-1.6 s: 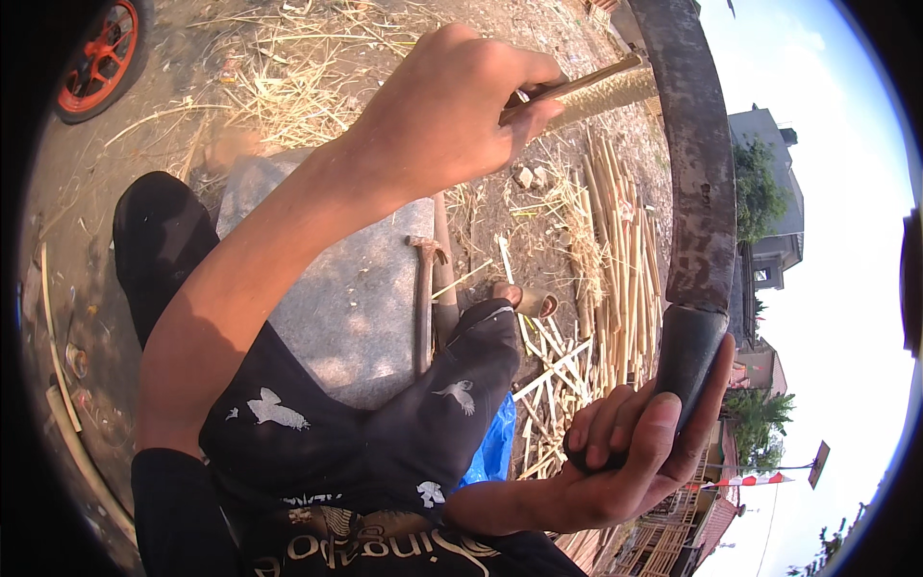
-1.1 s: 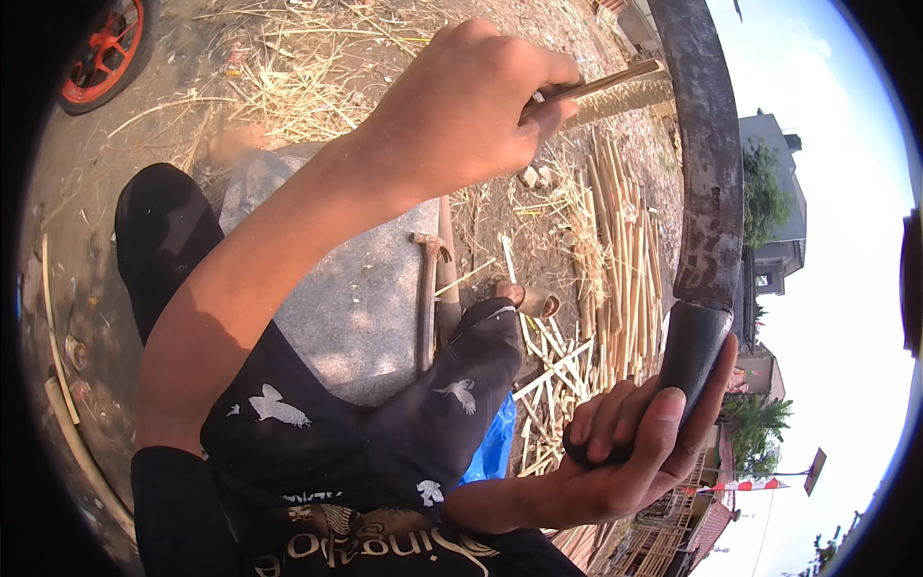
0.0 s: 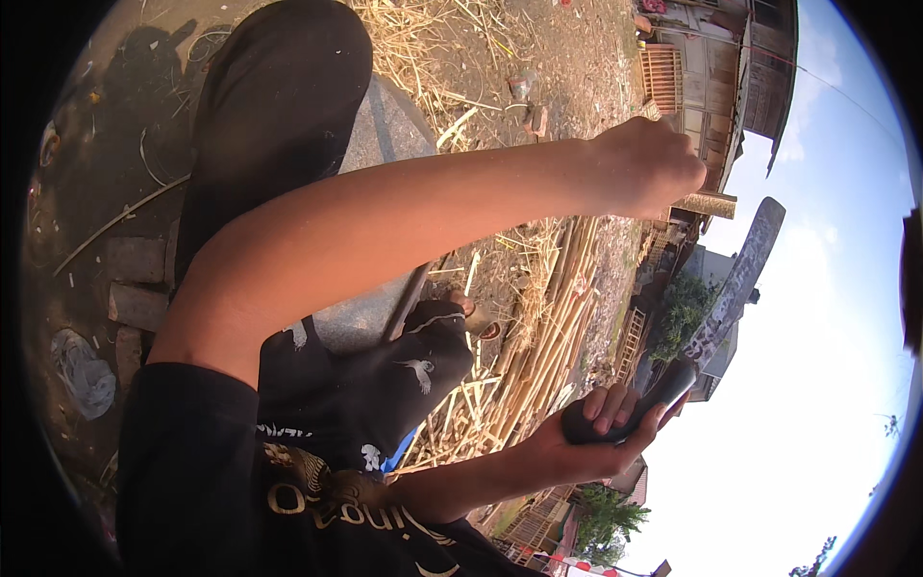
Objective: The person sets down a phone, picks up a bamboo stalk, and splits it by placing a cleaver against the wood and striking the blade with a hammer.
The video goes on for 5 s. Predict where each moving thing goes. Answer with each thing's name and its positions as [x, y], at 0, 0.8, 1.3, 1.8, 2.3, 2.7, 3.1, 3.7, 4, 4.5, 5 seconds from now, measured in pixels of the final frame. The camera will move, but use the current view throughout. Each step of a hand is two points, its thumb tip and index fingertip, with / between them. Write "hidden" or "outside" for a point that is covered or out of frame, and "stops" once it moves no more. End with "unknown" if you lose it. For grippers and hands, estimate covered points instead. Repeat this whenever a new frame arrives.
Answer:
long cleaver with black handle: [711, 329] [704, 339] [723, 364] [687, 324] [711, 302] [712, 205] [725, 209] [677, 276] [693, 298] [689, 305] [697, 284]
claw hammer: [408, 300] [408, 300] [408, 300] [408, 300] [408, 300] [408, 300] [425, 260] [683, 340] [711, 281] [807, 388] [800, 358]
half-round bamboo stalk: [702, 203] [690, 221] [683, 215] [675, 214] [710, 283] [648, 241] [674, 249] [683, 266] [697, 281] [687, 277] [694, 271]
left hand: [660, 184]/[651, 187] [668, 206]/[659, 200] [667, 214]/[670, 192] [660, 218]/[661, 199] [708, 326]/[642, 304] [696, 213]/[643, 210] [716, 224]/[637, 224] [619, 336]/[575, 331] [653, 355]/[598, 346] [645, 365]/[592, 356] [665, 329]/[593, 327]
right hand: [666, 415]/[680, 388] [651, 417]/[673, 397] [662, 433]/[681, 416] [636, 393]/[661, 372] [662, 370]/[662, 338] [427, 264]/[453, 266] [403, 287]/[401, 293] [641, 348]/[616, 336] [677, 319]/[673, 329] [792, 405]/[749, 376] [799, 375]/[783, 344]

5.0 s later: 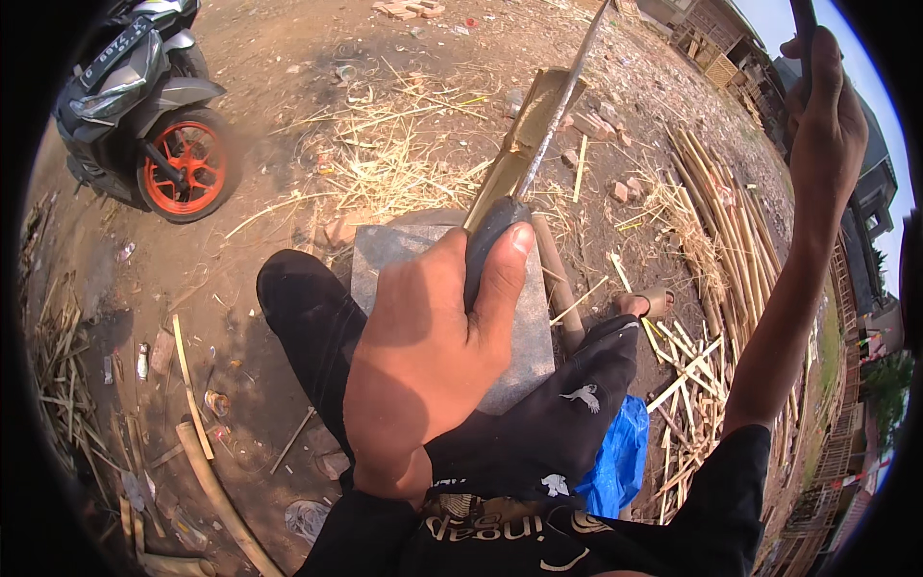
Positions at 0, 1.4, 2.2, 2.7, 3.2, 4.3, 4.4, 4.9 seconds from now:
long cleaver with black handle: [537, 159] [479, 28] [473, 17] [442, 18] [473, 31] [580, 99] [534, 70] [417, 53]
claw hammer: [805, 29] [606, 52] [697, 55] [679, 20] [688, 57] [722, 319] [697, 309] [515, 310]
half-round bamboo stalk: [512, 159] [512, 130] [505, 125] [488, 120] [508, 124] [552, 184] [528, 153] [463, 129]
left hand: [521, 234]/[486, 286] [369, 58]/[347, 53] [354, 29]/[353, 16] [329, 42]/[323, 30] [352, 45]/[349, 36] [470, 115]/[466, 108] [451, 107]/[445, 99] [379, 101]/[370, 107]
right hand: [824, 46]/[788, 45] [653, 96]/[663, 93] [739, 152]/[734, 96] [720, 88]/[712, 43] [728, 102]/[727, 53] [709, 311]/[698, 292] [679, 305]/[667, 295] [502, 323]/[497, 335]

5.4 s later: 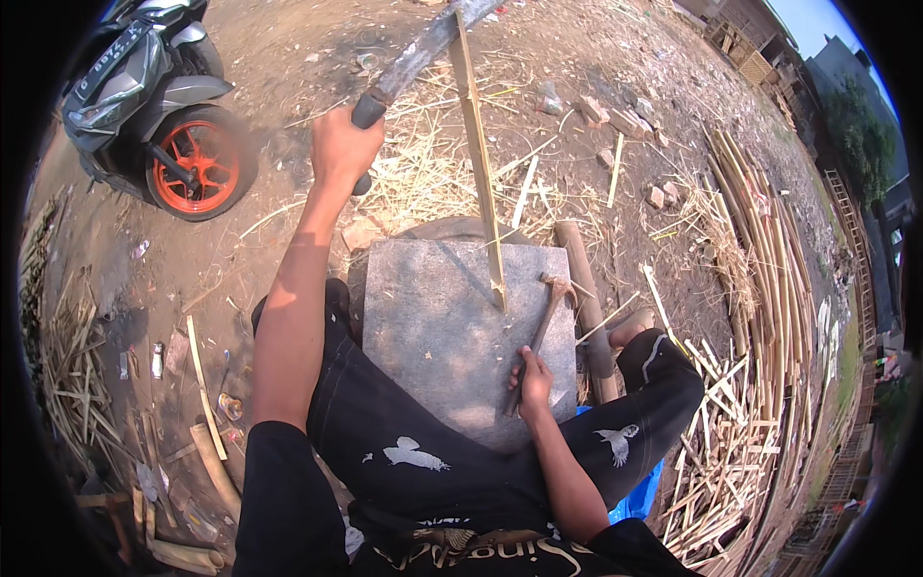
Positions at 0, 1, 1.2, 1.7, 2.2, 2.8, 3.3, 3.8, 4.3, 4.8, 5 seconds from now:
long cleaver with black handle: [418, 55] [411, 58] [417, 55] [412, 65] [411, 67] [448, 53] [491, 73] [520, 94] [515, 149] [545, 176] [508, 129]
claw hammer: [539, 335] [540, 332] [540, 332] [546, 330] [546, 330] [562, 326] hidden [878, 200] [749, 255] [798, 262] [842, 286]
half-round bamboo stalk: [479, 159] [481, 168] [484, 167] [490, 180] [491, 175] [507, 166] [551, 192] [573, 232] [575, 251] [562, 287] [522, 260]
left hand: [379, 115]/[365, 124] [378, 113]/[360, 122] [380, 114]/[363, 121] [385, 112]/[372, 115] [385, 116]/[375, 117] [371, 115]/[363, 104] [323, 130]/[330, 98] [322, 114]/[320, 122] [321, 141]/[318, 146] [370, 182]/[355, 155] [357, 140]/[350, 109]
right hand: [526, 349]/[518, 355] [526, 349]/[518, 355] [526, 348]/[518, 355] [534, 347]/[525, 355] [535, 346]/[527, 355] [560, 342]/[546, 352] [874, 280]/[903, 231] [864, 316]/[884, 246] [808, 332]/[837, 266] [775, 349]/[807, 294] [803, 351]/[834, 298]

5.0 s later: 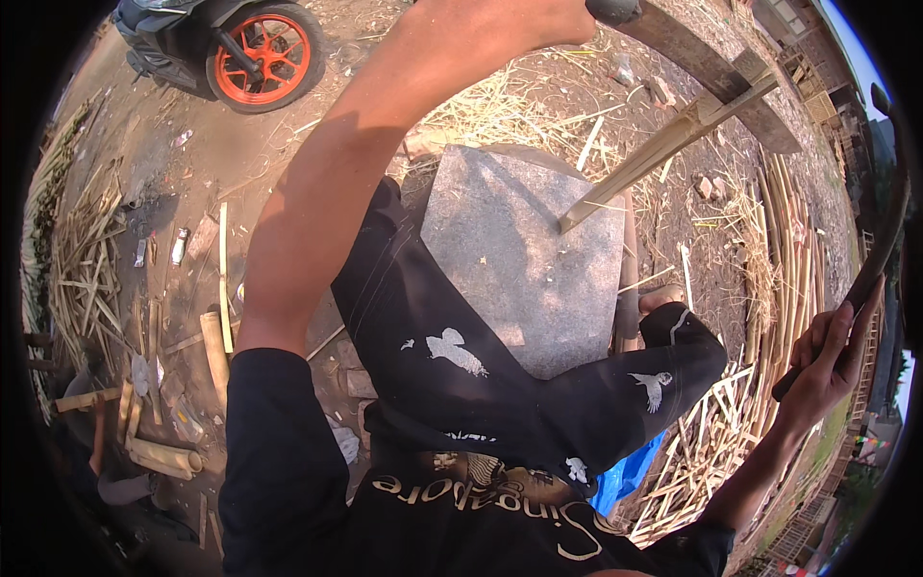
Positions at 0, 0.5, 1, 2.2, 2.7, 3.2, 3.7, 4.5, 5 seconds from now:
long cleaver with black handle: [678, 46] [709, 56] [710, 63] [694, 101] [658, 123] [648, 131] [648, 133] [643, 128] [635, 126]
claw hammer: [873, 267] [826, 262] [821, 270] [798, 247] [723, 267] [663, 311] [591, 328] [591, 324] [850, 280]
half-round bamboo stalk: [663, 144] [686, 144] [688, 144] [663, 165] [638, 175] [661, 152] [669, 141] [664, 137] [658, 138]
left hand: [561, 7]/outside [607, 7]/outside [608, 12]/outside [615, 50]/[618, 41] [612, 88]/[608, 85] [577, 153]/[551, 142] [576, 148]/[542, 135] [570, 156]/[541, 150] [550, 155]/[532, 145]
right hand: [841, 309]/[865, 280] [806, 323]/[825, 294] [798, 338]/[817, 310] [805, 310]/[830, 265] [723, 327]/[733, 291] [650, 362]/[661, 347] [573, 352]/[573, 346] [597, 347]/[593, 329] [812, 335]/[834, 310]

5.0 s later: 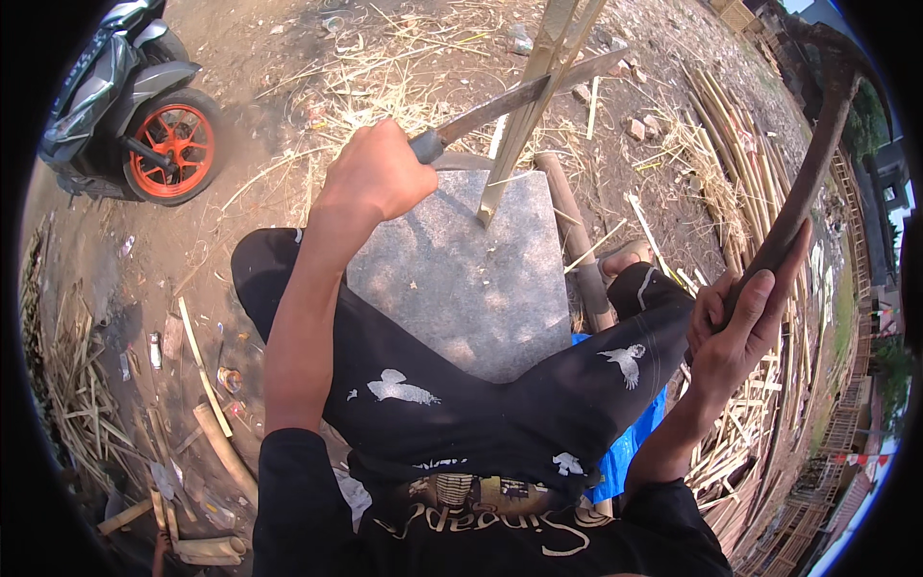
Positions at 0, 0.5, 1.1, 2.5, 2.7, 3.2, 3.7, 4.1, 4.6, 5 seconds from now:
long cleaver with black handle: [498, 105] [491, 157] [468, 205] [502, 192] [525, 190] [524, 176] [527, 185] [512, 188] [515, 189] [501, 203]
claw hammer: [805, 188] [589, 186] [546, 236] [574, 223] [584, 226] [583, 219] [600, 221] [760, 170] [662, 186] [559, 248]
half-round bamboo stalk: [528, 108] [555, 111] [534, 131] [568, 87] [612, 108] [609, 99] [629, 118] [602, 112] [608, 116] [566, 124]
left hand: [414, 173]/[399, 167] [434, 196]/[429, 186] [422, 223]/[419, 219] [466, 212]/[464, 206] [487, 201]/[486, 194] [489, 195]/[487, 188] [487, 197]/[486, 193] [474, 199]/[472, 197] [476, 206]/[474, 200] [472, 218]/[470, 212]
right hand: [773, 270]/[795, 227] [595, 245]/[601, 208] [554, 270]/[554, 246] [575, 252]/[580, 230] [583, 259]/[590, 238] [582, 255]/[589, 234] [598, 257]/[606, 236] [719, 216]/[752, 196] [650, 232]/[667, 210] [565, 272]/[578, 253]

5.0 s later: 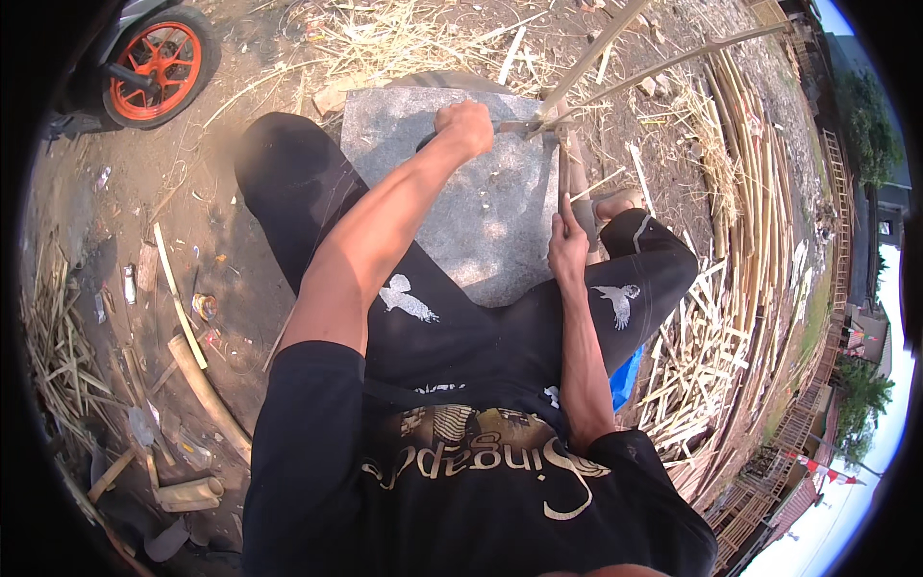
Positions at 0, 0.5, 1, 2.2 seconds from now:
long cleaver with black handle: [508, 127] [527, 133] [571, 114] [459, 158]
claw hammer: [564, 180] [632, 208] [644, 195] [509, 188]
half-round bamboo stalk: [588, 61] [659, 88] [677, 91] hidden
left hand: [476, 139]/[473, 133] [484, 148]/[480, 138] [543, 122]/[533, 114] [464, 202]/[452, 219]
right hand: [569, 205]/[582, 189] [612, 233]/[630, 218] [635, 208]/[644, 197] [507, 233]/[530, 207]

